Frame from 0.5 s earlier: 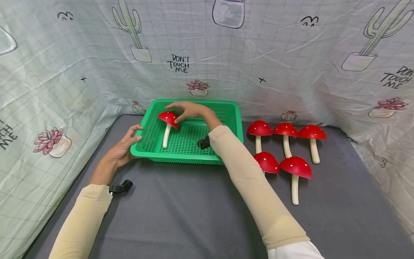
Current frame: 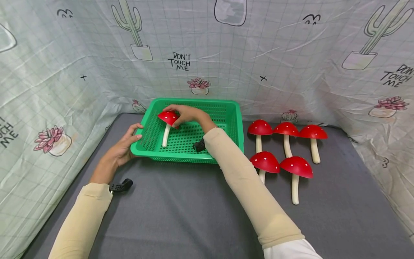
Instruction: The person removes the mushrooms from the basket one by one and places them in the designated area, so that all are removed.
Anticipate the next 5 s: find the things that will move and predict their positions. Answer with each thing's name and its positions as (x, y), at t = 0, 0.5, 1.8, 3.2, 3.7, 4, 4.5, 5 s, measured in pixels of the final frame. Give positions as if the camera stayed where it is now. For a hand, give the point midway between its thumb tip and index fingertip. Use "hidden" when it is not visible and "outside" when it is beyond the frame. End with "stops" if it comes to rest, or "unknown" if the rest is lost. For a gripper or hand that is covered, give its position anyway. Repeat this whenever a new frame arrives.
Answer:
red-capped toy mushroom with white stem: (168, 122) (168, 121) (187, 113) (231, 109) (247, 115) (257, 120) (277, 128) (288, 134)
left hand: (139, 131) (140, 130) (142, 123) stops
right hand: (166, 118) (167, 118) (185, 109) (230, 105) (245, 110) (255, 116) (272, 124) (285, 130)

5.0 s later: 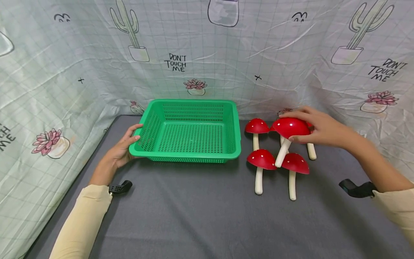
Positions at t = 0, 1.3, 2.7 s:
red-capped toy mushroom with white stem: (289, 133) (312, 140) (321, 170)
right hand: (286, 129) (307, 138) (317, 167)

